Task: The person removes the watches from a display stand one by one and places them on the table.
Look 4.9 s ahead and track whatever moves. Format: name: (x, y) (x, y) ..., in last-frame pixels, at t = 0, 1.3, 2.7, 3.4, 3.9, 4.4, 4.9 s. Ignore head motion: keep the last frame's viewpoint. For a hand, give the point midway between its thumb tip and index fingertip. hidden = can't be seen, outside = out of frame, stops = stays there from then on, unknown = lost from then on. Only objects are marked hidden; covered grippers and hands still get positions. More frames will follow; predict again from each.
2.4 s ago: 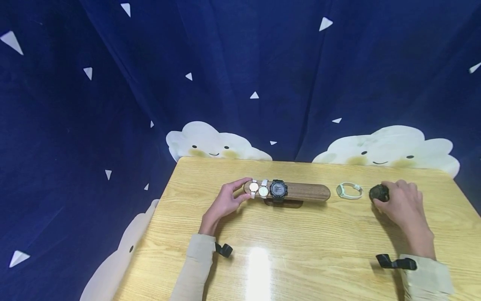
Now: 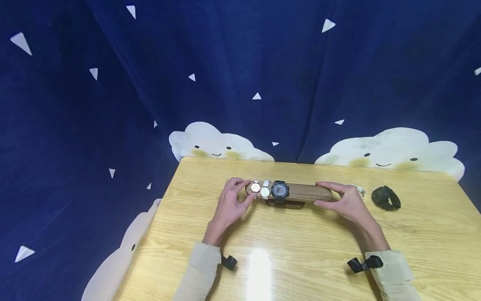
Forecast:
rose-gold watch with pale strap: (256, 188) (255, 189) (251, 189) (249, 188) (248, 188) (243, 187) (239, 186)
left hand: (255, 188) (258, 188) (253, 190) (252, 189) (250, 189) (246, 188) (242, 187)

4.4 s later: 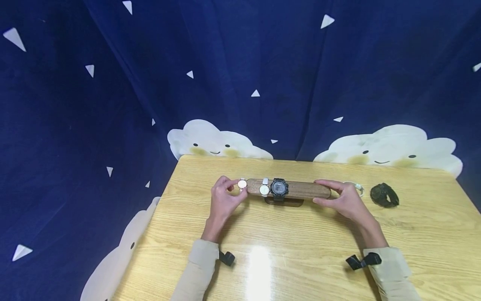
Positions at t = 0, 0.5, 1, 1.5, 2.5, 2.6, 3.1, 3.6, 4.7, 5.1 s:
rose-gold watch with pale strap: (242, 185) (238, 184) (228, 184) (229, 190) (231, 193) (231, 194) (228, 194) stops
left hand: (245, 186) (240, 185) (230, 185) (232, 191) (233, 193) (233, 193) (245, 185) (262, 190) stops

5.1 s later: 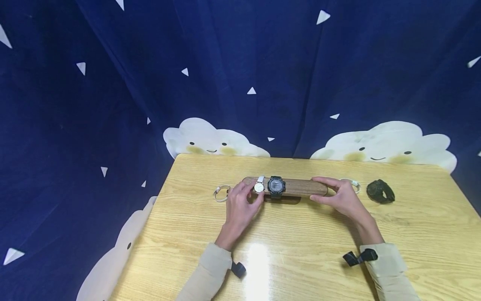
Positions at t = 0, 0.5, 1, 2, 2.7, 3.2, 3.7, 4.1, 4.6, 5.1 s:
white watch with white strap: (259, 186) (256, 187) (253, 187) (242, 185) (238, 184) (228, 181) (220, 178) (211, 177) (206, 183) (200, 181)
left hand: (262, 187) (258, 187) (255, 186) (244, 186) (240, 185) (231, 183) (222, 179) (214, 179) (209, 184) (205, 190)

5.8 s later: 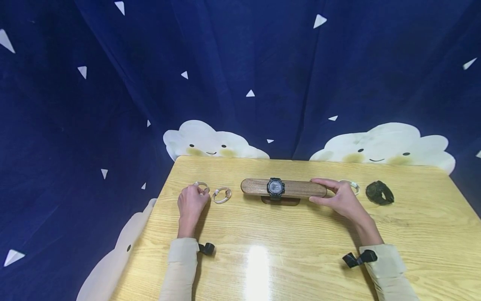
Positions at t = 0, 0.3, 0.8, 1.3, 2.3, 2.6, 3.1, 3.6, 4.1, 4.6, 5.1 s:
black digital watch: (275, 187) (275, 187) (275, 187) (275, 187) (275, 187) (275, 187) (275, 187) (274, 187) (273, 188) (271, 188) (265, 187)
left hand: (207, 195) (207, 196) (209, 186) (224, 177) (266, 190) (270, 188) (277, 189) (276, 189) (274, 189) (272, 190) (267, 189)

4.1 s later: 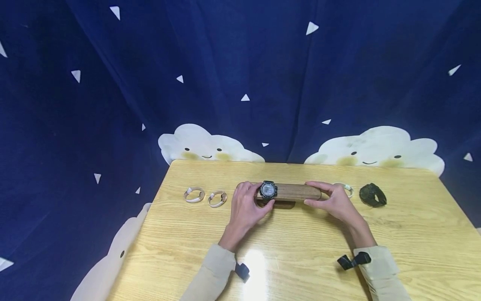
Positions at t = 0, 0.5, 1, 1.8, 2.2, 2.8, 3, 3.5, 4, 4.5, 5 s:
black digital watch: (268, 191) (266, 191) (261, 190) (250, 189) (247, 189) (242, 186) (240, 186) (233, 182) (227, 180) (223, 179) (224, 178)
left hand: (270, 192) (268, 193) (263, 192) (252, 193) (249, 193) (243, 190) (241, 190) (234, 187) (229, 182) stops

